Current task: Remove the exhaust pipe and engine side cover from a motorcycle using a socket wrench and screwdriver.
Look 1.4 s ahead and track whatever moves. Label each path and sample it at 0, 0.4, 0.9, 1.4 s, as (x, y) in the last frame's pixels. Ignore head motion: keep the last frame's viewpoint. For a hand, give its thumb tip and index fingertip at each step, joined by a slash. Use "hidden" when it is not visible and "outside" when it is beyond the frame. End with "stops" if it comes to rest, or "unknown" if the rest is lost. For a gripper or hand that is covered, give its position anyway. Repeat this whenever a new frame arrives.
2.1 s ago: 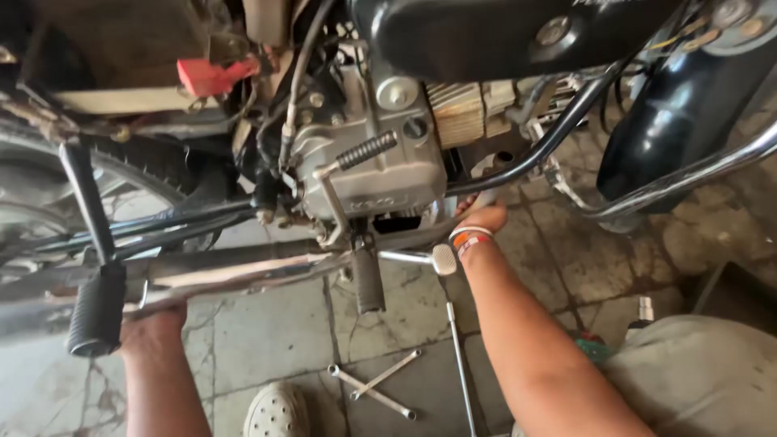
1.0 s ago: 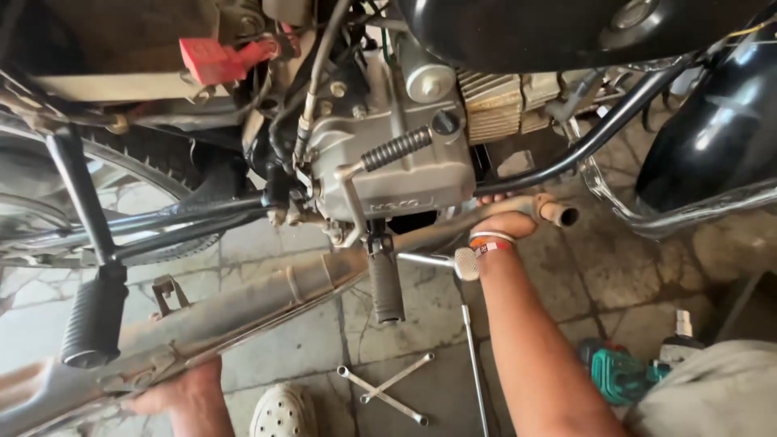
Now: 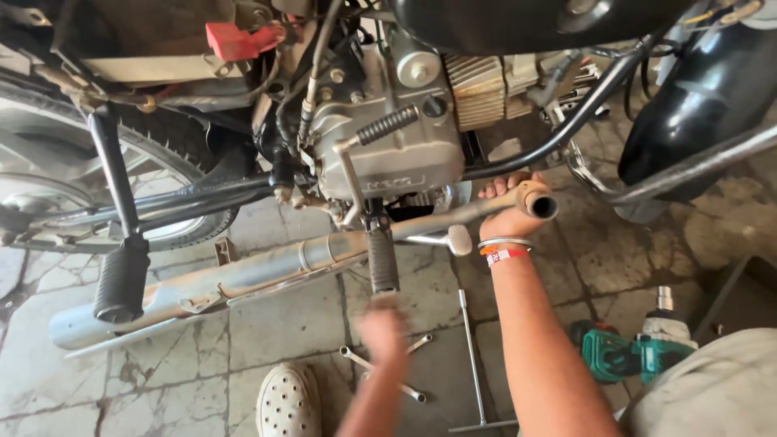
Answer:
chrome exhaust pipe with muffler: (291, 263) (299, 276) (300, 307) (282, 378)
left hand: (389, 305)/(394, 298) (466, 244)/(478, 255) (487, 251)/(468, 248) (528, 340)/(497, 315)
right hand: (547, 174)/(519, 188) (546, 173)/(521, 186) (573, 185)/(539, 205) (595, 259)/(553, 288)

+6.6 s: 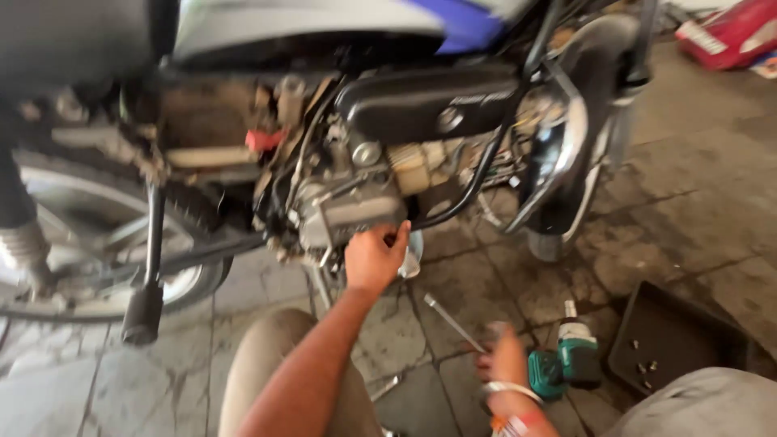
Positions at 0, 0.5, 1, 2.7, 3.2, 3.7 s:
steel T-handle socket wrench: (467, 339) (573, 179) (558, 148) hidden hidden hidden
left hand: (408, 223)/(395, 238) (498, 98)/(501, 107) (428, 82)/(387, 67) (430, 127)/(382, 73) (428, 130)/(392, 70) (447, 115)/(400, 61)
right hand: (485, 326)/(467, 329) (664, 177)/(562, 207) (672, 142)/(550, 176) unknown

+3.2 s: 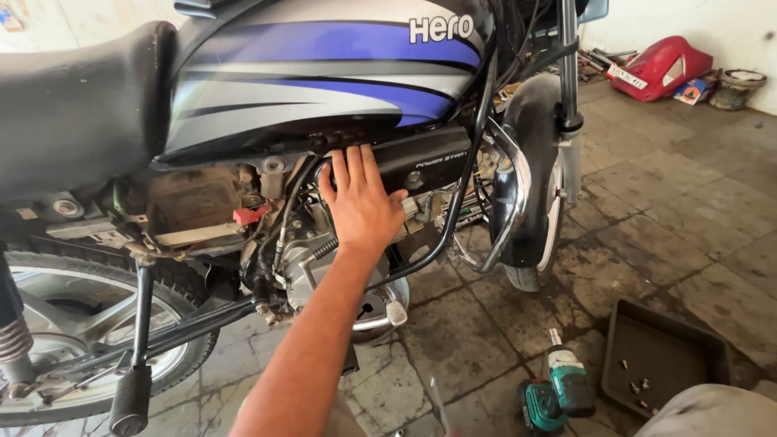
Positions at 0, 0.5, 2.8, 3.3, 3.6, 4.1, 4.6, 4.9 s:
left hand: (400, 191)/(360, 145) (414, 179)/(365, 138) unknown

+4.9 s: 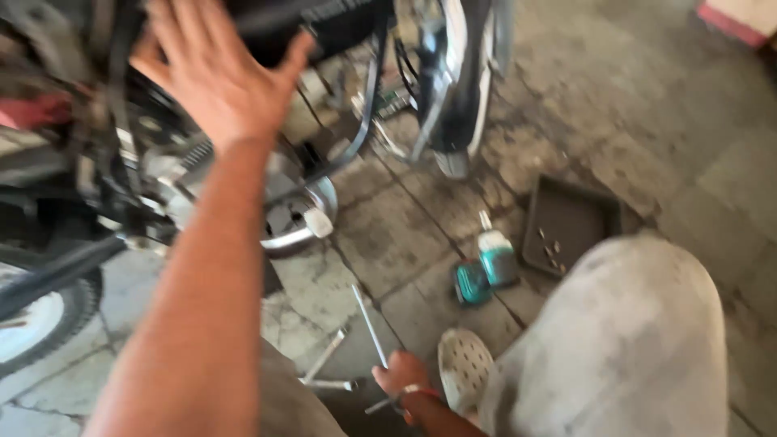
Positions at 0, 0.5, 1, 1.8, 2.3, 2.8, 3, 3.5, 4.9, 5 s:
steel T-handle socket wrench: (374, 340) (420, 245) (258, 87) (147, 36) outside (114, 43) (142, 61) (110, 68) (182, 88) (196, 79)
left hand: (300, 41)/outside (287, 42)/outside (286, 45)/outside (291, 43)/outside (288, 52)/outside (291, 65)/outside (290, 70)/outside (281, 62)/outside (287, 80)/outside (293, 76)/outside
right hand: (379, 368)/(393, 371) (462, 326)/(435, 290) (387, 172)/(355, 139) (241, 118)/(255, 69) (25, 158)/(138, 13) (167, 170)/(236, 76) (183, 201)/(245, 83) (208, 132)/(224, 54) (169, 196)/(206, 110) (188, 155)/(229, 115)

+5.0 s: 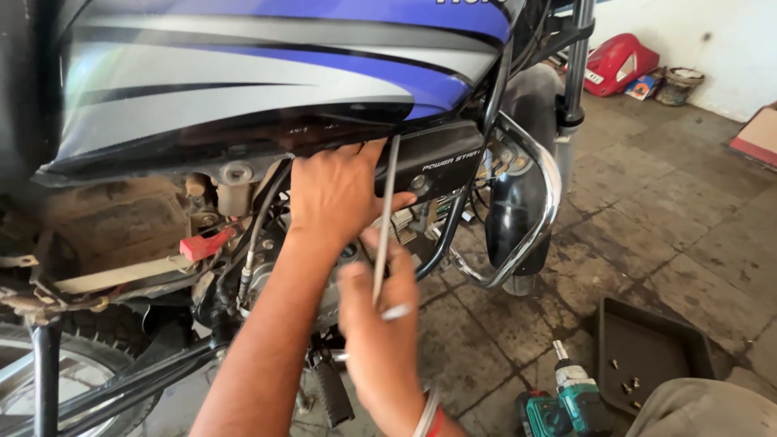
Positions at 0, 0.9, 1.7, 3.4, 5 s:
steel T-handle socket wrench: (385, 227) (475, 186) (482, 175) (339, 199) hidden
left hand: (412, 202)/(381, 129) (417, 176)/(375, 133) (338, 98)/(365, 144) (338, 159)/(341, 181) (357, 163)/(366, 178)
right hand: (336, 274)/(364, 236) (487, 217)/(472, 189) (509, 206)/(484, 193) (378, 245)/(386, 225) unknown

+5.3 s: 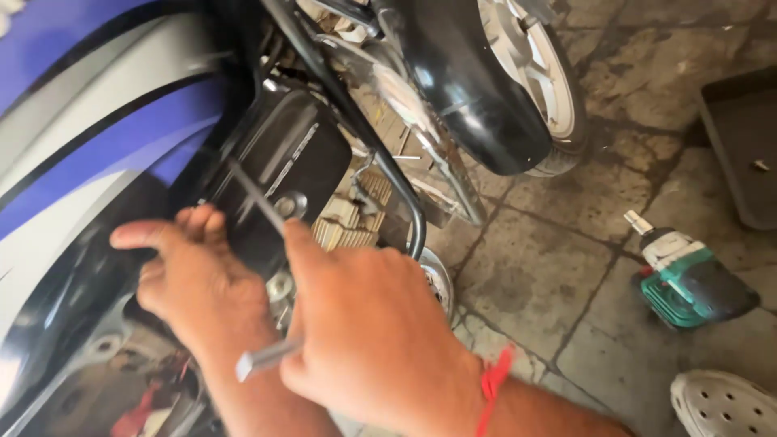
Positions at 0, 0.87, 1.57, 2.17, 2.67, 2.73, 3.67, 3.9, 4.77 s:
steel T-handle socket wrench: (274, 218) (258, 195) (296, 154) (273, 148) (251, 144) (258, 142) (252, 121) (277, 133) (215, 13)
left hand: (120, 221)/(190, 220) (169, 198)/(208, 181) (153, 145)/(220, 155) (130, 137)/(208, 164) (127, 138)/(209, 165) (133, 138)/(213, 166) (143, 172)/(197, 171) (142, 174)/(196, 175) (137, 181)/(195, 181)
right hand: (289, 356)/(304, 230) (300, 266)/(276, 196) (313, 175)/(300, 159) (308, 161)/(317, 181) (301, 154)/(273, 149) (303, 144)/(276, 146) (303, 149)/(341, 126) (351, 167)/(375, 157) (328, 92)/(350, 67)

